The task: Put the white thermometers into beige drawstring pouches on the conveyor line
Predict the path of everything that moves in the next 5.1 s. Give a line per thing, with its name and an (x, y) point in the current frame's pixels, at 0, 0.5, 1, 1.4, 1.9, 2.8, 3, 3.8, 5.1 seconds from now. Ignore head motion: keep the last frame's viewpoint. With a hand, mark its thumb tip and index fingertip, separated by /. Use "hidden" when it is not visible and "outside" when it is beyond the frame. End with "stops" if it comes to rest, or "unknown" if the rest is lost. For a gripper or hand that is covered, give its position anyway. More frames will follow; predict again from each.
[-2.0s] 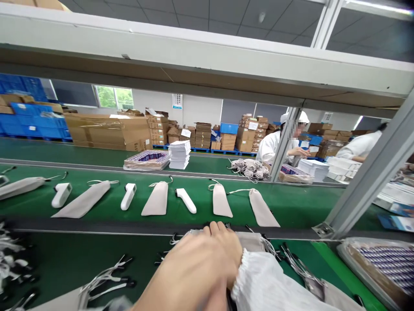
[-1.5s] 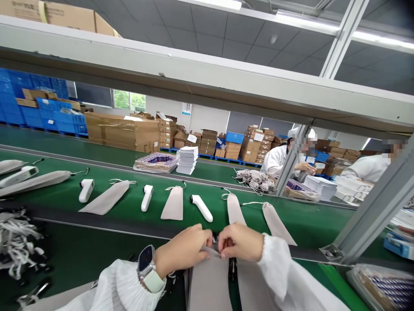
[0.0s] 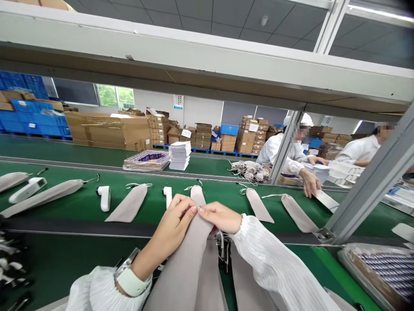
white thermometer: (168, 196) (168, 196) (168, 196) (168, 196) (168, 196) (218, 201) (221, 227) hidden hidden
beige drawstring pouch: (182, 263) (225, 263) (246, 236) (244, 235) (261, 204) (273, 208) stops
beige drawstring pouch: hidden (206, 282) (206, 282) (206, 282) (206, 282) outside outside (201, 303) (255, 204)
left hand: (195, 206)/(195, 215) (201, 214)/(196, 229) (205, 221)/(206, 226) (205, 227)/(205, 224) (201, 247)/(202, 242) (207, 249)/(202, 260) (216, 240)/(208, 251) (205, 250)/(192, 272) (189, 248)/(193, 247)
right hand: (199, 206)/(196, 219) (230, 181)/(231, 188) (226, 208)/(225, 200) (230, 207)/(228, 202) (260, 185)/(264, 180) (222, 193)/(228, 177) (227, 201)/(234, 178) (237, 193)/(230, 200) (237, 196)/(241, 189)

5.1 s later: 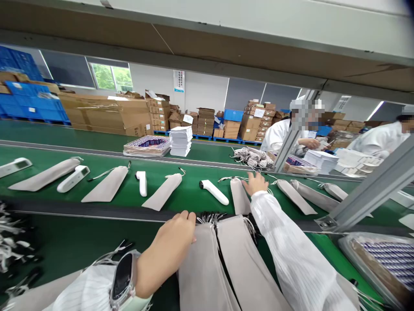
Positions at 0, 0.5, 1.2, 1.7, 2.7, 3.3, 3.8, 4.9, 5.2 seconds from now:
white thermometer: (214, 192) (226, 177) (287, 210) hidden hidden hidden hidden hidden hidden
white thermometer: (142, 182) (142, 182) (142, 182) (142, 182) (142, 182) (142, 182) (215, 190) (226, 191) hidden
beige drawstring pouch: (259, 192) (321, 215) stops
beige drawstring pouch: (202, 270) (205, 276) (203, 294) (203, 305) (193, 245) (258, 185) (298, 210) stops
beige drawstring pouch: hidden hidden hidden hidden (201, 306) (201, 306) (201, 306) (226, 284) (180, 283)
left hand: (189, 233)/(194, 232) (204, 233)/(195, 244) (203, 236)/(194, 246) (207, 230)/(198, 243) (193, 208)/(186, 216) (201, 224)/(198, 223) (195, 241)/(193, 250) (215, 220)/(209, 229) (197, 197)/(193, 207)
right hand: (240, 183)/(244, 176) (224, 180)/(228, 164) (288, 208)/(301, 200) unknown

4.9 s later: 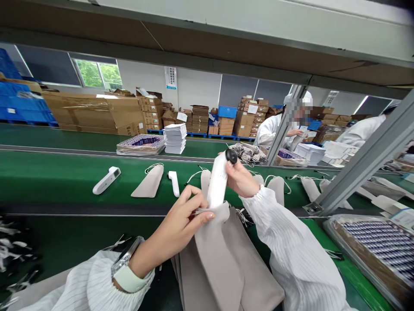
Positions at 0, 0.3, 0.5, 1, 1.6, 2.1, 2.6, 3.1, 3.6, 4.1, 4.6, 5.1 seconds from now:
white thermometer: (174, 182) (174, 182) (174, 182) (174, 182) (204, 183) (220, 159) (213, 177) hidden hidden hidden hidden hidden
white thermometer: (107, 180) (107, 180) (107, 180) (107, 180) (107, 180) (107, 180) (107, 180) (107, 180) (107, 180) (107, 180) (107, 180) (205, 180)
beige drawstring pouch: (219, 257) (178, 257) (207, 235) (227, 176) (301, 189) stops
beige drawstring pouch: hidden hidden hidden (202, 272) (202, 272) (201, 272) (205, 263) (182, 243) (191, 212) (241, 177) (258, 181) (281, 188)
left hand: (209, 207)/(204, 216) (192, 188)/(188, 197) (205, 212)/(198, 234) (199, 214)/(203, 207) (183, 238)/(200, 230) (199, 240)/(195, 245) (207, 207)/(205, 213) (196, 207)/(189, 218) (215, 222)/(211, 242) (197, 223)/(200, 222) (192, 215)/(200, 214) (186, 216)/(190, 215)
right hand: (228, 161)/(219, 157) (208, 179)/(201, 196) (233, 159)/(229, 163) (231, 163)/(240, 155) (208, 192)/(209, 177) (220, 171)/(224, 160) (224, 161)/(215, 160) (220, 168)/(216, 166) (198, 219)/(194, 206) (241, 179)/(247, 173) (240, 177)/(245, 171) (210, 193)/(208, 188)

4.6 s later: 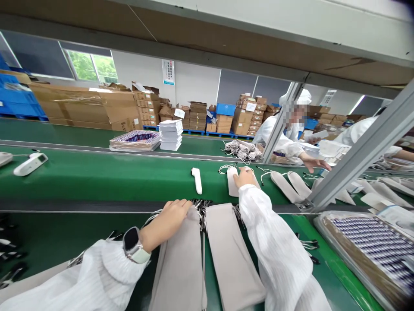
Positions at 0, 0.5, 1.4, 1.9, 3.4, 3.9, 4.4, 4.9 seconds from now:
white thermometer: (197, 180) (204, 177) (196, 177) (183, 179) hidden hidden hidden hidden
beige drawstring pouch: (250, 178) (303, 180) stops
beige drawstring pouch: (181, 262) (181, 262) (179, 265) (168, 245) (141, 250) (176, 240) (226, 173) (227, 185)
left hand: (184, 212)/(193, 212) (178, 214)/(182, 213) (172, 217)/(173, 222) (185, 190)/(181, 197) (174, 183)/(167, 194) (165, 180)/(159, 206) (177, 214)/(182, 205) (182, 216)/(179, 224)
right hand: (235, 174)/(239, 169) (204, 190)/(203, 185) (197, 175)/(203, 151) (191, 175)/(193, 173) (177, 187)/(180, 205) (199, 172)/(192, 179) (237, 155)/(247, 154) (224, 183)/(229, 176)

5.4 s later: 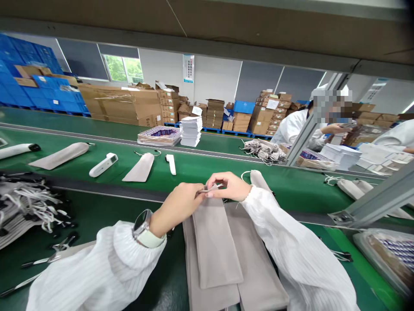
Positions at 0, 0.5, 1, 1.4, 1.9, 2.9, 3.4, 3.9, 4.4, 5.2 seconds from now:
white thermometer: (171, 163) (171, 163) (188, 164) (224, 161) hidden hidden hidden hidden hidden hidden
white thermometer: (103, 164) (103, 164) (103, 164) (103, 164) (103, 164) (103, 164) (103, 164) (148, 165) (213, 167) hidden
beige drawstring pouch: (215, 239) (210, 241) (195, 231) (204, 240) (203, 229) (250, 168) (263, 177) (350, 193) stops
beige drawstring pouch: hidden hidden hidden hidden (209, 258) (209, 258) (209, 258) (209, 258) (203, 242) (200, 239)
left hand: (208, 193)/(204, 201) (210, 201)/(210, 205) (207, 191)/(209, 195) (213, 189)/(216, 194) (205, 177)/(207, 180) (209, 199)/(210, 200) (201, 207)/(205, 207) (193, 219)/(202, 210) (203, 200)/(198, 208) (202, 179)/(198, 185)
right hand: (210, 195)/(211, 191) (209, 162)/(209, 170) (190, 166)/(193, 166) (221, 173)/(229, 146) (214, 168)/(208, 190) (247, 162)/(248, 158) (239, 174)/(242, 166) unknown

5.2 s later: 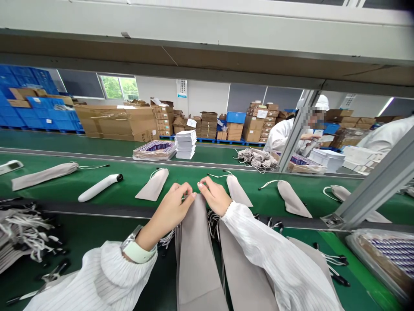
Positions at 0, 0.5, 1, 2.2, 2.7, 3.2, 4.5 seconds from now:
white thermometer: (100, 187) (100, 187) (100, 187) (100, 187) (100, 187) (100, 187) (251, 181)
beige drawstring pouch: (197, 255) (213, 244) (195, 249) (249, 197) stops
beige drawstring pouch: hidden hidden hidden (203, 270) (203, 278) (204, 273) (216, 261)
left hand: (197, 193)/(194, 199) (210, 214)/(187, 225) (190, 189)/(182, 212) (194, 233)/(197, 222) (190, 230)/(196, 219) (191, 232)/(199, 230) (221, 216)/(220, 224)
right hand: (199, 185)/(198, 191) (234, 170)/(230, 178) (191, 229)/(182, 216) (206, 215)/(203, 208) (197, 235)/(198, 220) (177, 188)/(179, 185) (243, 160)/(238, 161)

